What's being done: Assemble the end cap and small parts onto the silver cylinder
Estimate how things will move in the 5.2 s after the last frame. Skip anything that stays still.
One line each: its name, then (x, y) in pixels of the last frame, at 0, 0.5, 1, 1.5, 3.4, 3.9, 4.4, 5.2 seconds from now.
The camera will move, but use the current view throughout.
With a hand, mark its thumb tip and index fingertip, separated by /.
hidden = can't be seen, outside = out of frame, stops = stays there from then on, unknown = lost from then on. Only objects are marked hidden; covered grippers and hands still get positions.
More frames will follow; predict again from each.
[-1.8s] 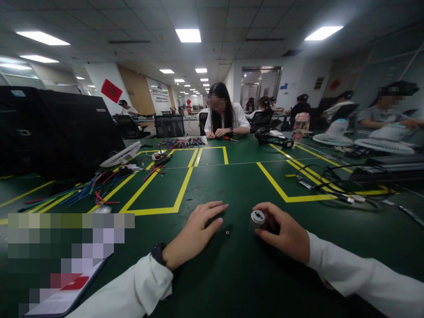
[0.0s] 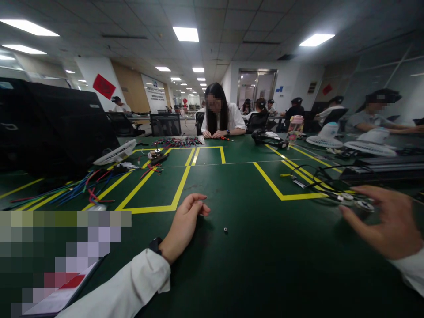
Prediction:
left hand: (203, 200)/(205, 198) (203, 202)/(206, 201) (205, 203)/(208, 202) (205, 203)/(207, 203) (205, 204)/(208, 204) (205, 204)/(208, 204) (205, 204)/(208, 203) (197, 218)/(200, 213)
right hand: (339, 209)/(347, 192) (228, 230)/(228, 228) (333, 213)/(332, 207) (359, 202)/(359, 200) (369, 203)/(371, 200) (365, 204)/(366, 203) (333, 213)/(328, 196) (341, 218)/(359, 186)

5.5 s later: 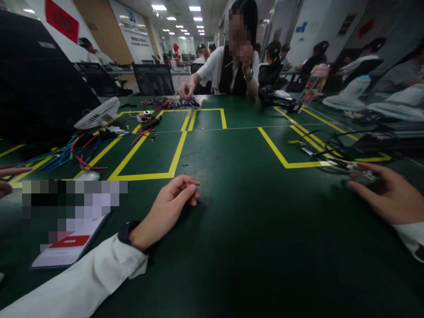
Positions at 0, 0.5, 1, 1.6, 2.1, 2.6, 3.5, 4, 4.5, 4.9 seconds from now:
silver cylinder with end cap: (364, 182) (352, 174) (239, 204) (233, 202) (232, 200) (233, 201) (230, 201) (229, 197) (312, 159) (371, 180)
small metal nut: hidden hidden hidden hidden hidden (235, 195) (243, 202) stops
left hand: (196, 187)/(200, 185) (198, 187)/(202, 187) (223, 207)/(223, 186) (236, 213)/(232, 197) (238, 212)/(233, 197) (237, 212)/(233, 198) (232, 209)/(231, 195) (220, 192)/(221, 176) (198, 172)/(204, 168) (198, 172)/(204, 168)
right hand: (350, 186)/(360, 165) (337, 178)/(350, 152) (237, 221)/(236, 186) (244, 204)/(236, 191) (237, 201)/(231, 196) (238, 201)/(228, 190) (248, 203)/(240, 193) (245, 201)/(237, 178) (306, 169)/(310, 152) (357, 183)/(371, 172)

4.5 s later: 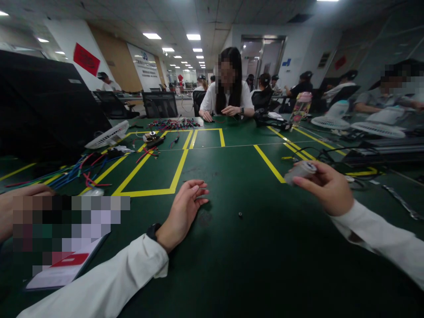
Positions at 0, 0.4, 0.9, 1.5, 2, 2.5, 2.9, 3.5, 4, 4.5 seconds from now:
silver cylinder with end cap: (300, 173) (359, 192) (354, 195) stops
left hand: (198, 186)/(203, 182) (197, 186)/(203, 183) (185, 184)/(192, 184) (184, 182)/(189, 185) (189, 185)/(191, 183) (188, 185)/(191, 183) (189, 185)/(191, 184) (189, 185)/(192, 185) (190, 185)/(193, 185) (191, 187)/(196, 188)
right hand: (295, 182)/(298, 166) (347, 195)/(359, 184) unknown

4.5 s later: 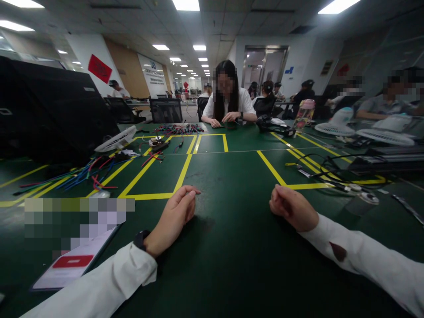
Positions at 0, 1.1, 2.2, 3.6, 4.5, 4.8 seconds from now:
silver cylinder with end cap: (362, 204) (362, 204) (235, 206) (238, 201) (246, 192) (240, 201)
left hand: (194, 192)/(199, 193) (180, 188)/(173, 212) (195, 193)/(190, 211) (223, 184)/(237, 188) (214, 176)/(239, 186) (226, 184)/(239, 191)
right hand: (277, 186)/(275, 200) (351, 205)/(402, 178) (238, 221)/(236, 181) (243, 195)/(230, 190) (240, 204)/(248, 185) (235, 214)/(239, 193)

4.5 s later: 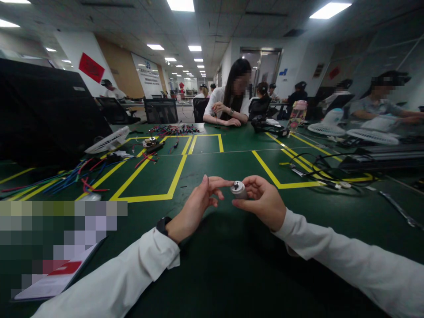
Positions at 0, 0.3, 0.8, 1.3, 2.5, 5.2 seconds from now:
silver cylinder with end cap: (238, 192) (233, 201) (229, 209) (235, 206) (343, 195) hidden
small metal nut: hidden hidden (224, 188) hidden (216, 213) hidden
left hand: (208, 176)/(233, 185) (219, 183)/(232, 191) (222, 191)/(225, 191) (216, 205)/(222, 193) (182, 175)/(191, 181) (181, 176)/(189, 182)
right hand: (234, 204)/(242, 184) (229, 213)/(233, 193) (228, 220)/(231, 202) (235, 217)/(236, 199) unknown

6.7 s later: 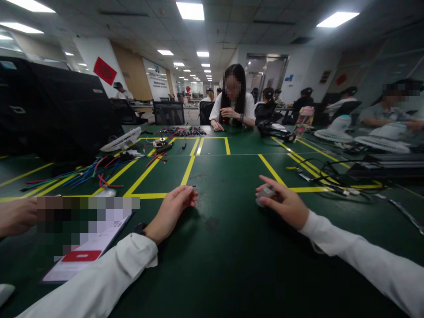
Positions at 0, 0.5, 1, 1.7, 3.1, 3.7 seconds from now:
silver cylinder with end cap: (265, 195) (243, 204) (238, 206) stops
small metal nut: hidden hidden hidden (224, 189) (221, 210) hidden
left hand: (193, 189)/(197, 193) (214, 201)/(214, 199) (235, 214)/(234, 200) (224, 193)/(225, 191) (221, 212)/(226, 206) (236, 199)/(239, 198)
right hand: (265, 200)/(263, 177) (239, 219)/(237, 187) (238, 223)/(235, 194) (237, 218)/(234, 196) (242, 219)/(236, 198) (238, 219)/(233, 201)

